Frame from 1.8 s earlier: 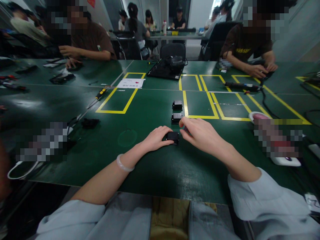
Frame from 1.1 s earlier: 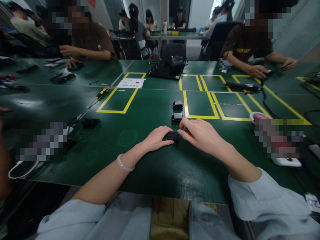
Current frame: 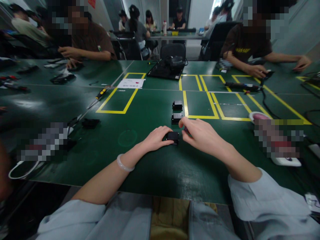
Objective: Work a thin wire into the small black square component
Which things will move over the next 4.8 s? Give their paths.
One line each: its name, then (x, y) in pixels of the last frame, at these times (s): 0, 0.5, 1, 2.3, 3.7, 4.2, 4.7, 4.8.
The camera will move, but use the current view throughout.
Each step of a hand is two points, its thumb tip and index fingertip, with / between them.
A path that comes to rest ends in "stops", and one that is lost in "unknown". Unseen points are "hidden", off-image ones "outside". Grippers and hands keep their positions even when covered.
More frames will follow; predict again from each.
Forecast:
left hand: (174, 142)/(173, 134) (174, 142)/(173, 135) (174, 142)/(173, 135) (176, 144)/(174, 136) (177, 148)/(174, 139) stops
right hand: (183, 131)/(181, 129) (184, 129)/(182, 128) (185, 129)/(182, 128) (187, 123)/(186, 123) (178, 125)/(183, 127) (178, 120)/(182, 121) (182, 124)/(181, 123) (181, 125)/(180, 125)

